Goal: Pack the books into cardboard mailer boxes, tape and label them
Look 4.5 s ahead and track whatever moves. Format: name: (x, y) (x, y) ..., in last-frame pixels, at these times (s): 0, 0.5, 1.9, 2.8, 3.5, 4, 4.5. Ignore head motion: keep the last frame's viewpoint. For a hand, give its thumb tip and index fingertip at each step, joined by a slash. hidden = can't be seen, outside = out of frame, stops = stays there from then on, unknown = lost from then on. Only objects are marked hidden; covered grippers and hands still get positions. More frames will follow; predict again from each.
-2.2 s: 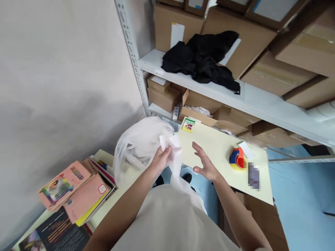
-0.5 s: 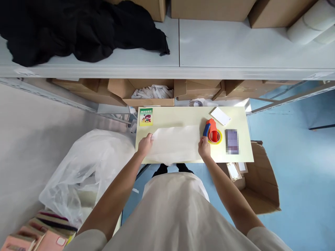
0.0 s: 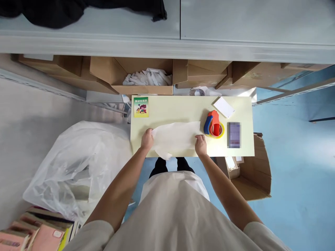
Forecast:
white foam wrapping sheet: (175, 138) (172, 139) (168, 139) (168, 139) (168, 139) (169, 137) (177, 135)
small green and yellow book: (141, 107) (141, 107) (147, 112) (185, 141) (183, 140) (184, 142) (192, 139)
left hand: (150, 136)/(154, 131) (149, 139)/(150, 135) (143, 118)/(144, 116) (179, 149)/(180, 142) (182, 155)/(182, 144) (182, 157)/(183, 144) (197, 149)/(196, 141)
right hand: (199, 140)/(194, 138) (194, 143)/(191, 140) (153, 116)/(154, 116) (192, 144)/(190, 145) (189, 147)/(195, 137) (190, 145)/(192, 146) (196, 143)/(195, 142)

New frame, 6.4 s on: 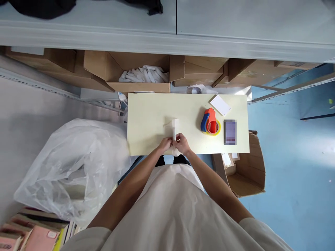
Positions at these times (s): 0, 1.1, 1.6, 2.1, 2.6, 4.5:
white foam wrapping sheet: (173, 134) (168, 132) (140, 107) stops
small green and yellow book: (174, 136) (169, 136) (142, 111) (139, 109) stops
left hand: (172, 142)/(177, 141) (167, 146)/(163, 137) (142, 123)/(136, 115) (141, 122)/(137, 114) (148, 135)/(147, 126) outside
right hand: (174, 142)/(175, 139) (172, 145)/(174, 136) (146, 122)/(147, 114) (143, 121)/(145, 112) (160, 135)/(162, 130) outside

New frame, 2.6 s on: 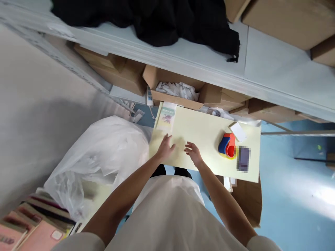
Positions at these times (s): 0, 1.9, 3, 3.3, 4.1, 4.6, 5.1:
cardboard mailer box with white labels: hidden outside outside outside outside outside (203, 214)
left hand: (173, 145)/(172, 137) outside outside outside outside outside (189, 224)/(183, 214)
right hand: (185, 149)/(186, 143) outside outside outside outside outside (231, 201)/(225, 196)

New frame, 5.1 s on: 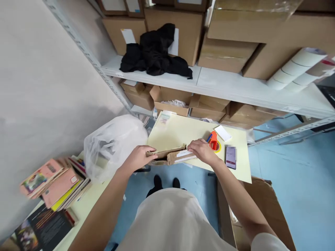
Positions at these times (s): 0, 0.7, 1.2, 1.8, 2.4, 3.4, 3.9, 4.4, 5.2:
cardboard mailer box with white labels: (169, 155) (178, 129) (183, 131) (185, 134) (184, 135) (185, 133) (184, 139) (185, 140) (188, 141)
left hand: (157, 155)/(156, 154) (166, 124)/(164, 128) (179, 125)/(179, 114) (175, 128)/(172, 125) (172, 135)/(171, 127) (176, 131)/(176, 123) (175, 139)/(176, 130) (176, 139)/(174, 127) (186, 149)/(188, 133)
right hand: (189, 149)/(188, 151) (190, 137)/(189, 137) (184, 142)/(183, 144) (207, 140)/(203, 133) (201, 145)/(199, 136) (199, 138)/(199, 131) (198, 144)/(197, 139) (197, 147)/(203, 139) (197, 147)/(203, 140)

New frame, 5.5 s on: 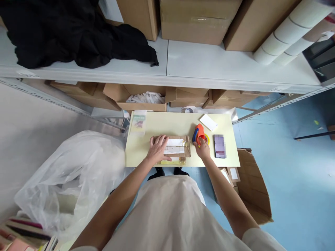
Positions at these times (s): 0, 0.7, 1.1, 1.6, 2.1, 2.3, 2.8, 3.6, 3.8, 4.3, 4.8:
cardboard mailer box with white labels: (172, 149) (168, 155) (171, 153) (170, 154) (170, 154) (170, 154) (170, 154) (170, 154) (170, 152) (172, 150) (171, 149)
orange and blue tape dispenser: (200, 136) (204, 131) (176, 141) (175, 144) (176, 145) (176, 145) (177, 144) (176, 146) (175, 146) (180, 146) (204, 145)
left hand: (172, 158)/(169, 138) (166, 164)/(166, 143) (170, 161)/(170, 140) (157, 144)/(158, 139) (162, 143)/(162, 144) (163, 143)/(162, 145) (150, 143)/(149, 142) (155, 146)/(151, 140) (157, 154)/(152, 137) (161, 156)/(165, 135) (159, 154)/(163, 136)
right hand: (194, 142)/(197, 139) (212, 134)/(211, 139) (182, 132)/(187, 140) (178, 138)/(187, 143) (180, 138)/(189, 143) (180, 139)/(188, 143) (178, 138)/(189, 143) (177, 141)/(186, 146) (177, 141)/(185, 146) (181, 141)/(187, 146) (206, 142)/(213, 146)

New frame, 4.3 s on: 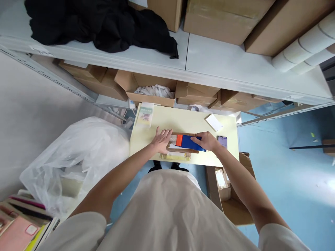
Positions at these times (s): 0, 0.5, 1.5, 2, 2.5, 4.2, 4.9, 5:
cardboard mailer box with white labels: (179, 146) (178, 145) (178, 143) (177, 143) (177, 143) (178, 138) (180, 143) (180, 141)
orange and blue tape dispenser: (190, 142) (212, 144) (221, 148) (204, 146) (207, 144) stops
left hand: (167, 151)/(173, 131) (165, 148)/(171, 131) (190, 154)/(192, 134) (188, 153)/(196, 145) (189, 157)/(199, 139) (164, 133)/(165, 131) (162, 139)/(164, 136) (166, 141)/(166, 136)
right hand: (191, 138)/(195, 143) (214, 141)/(220, 146) (222, 145)/(228, 150) (202, 141)/(206, 143) (209, 143)/(212, 147) (197, 136)/(195, 133) unknown

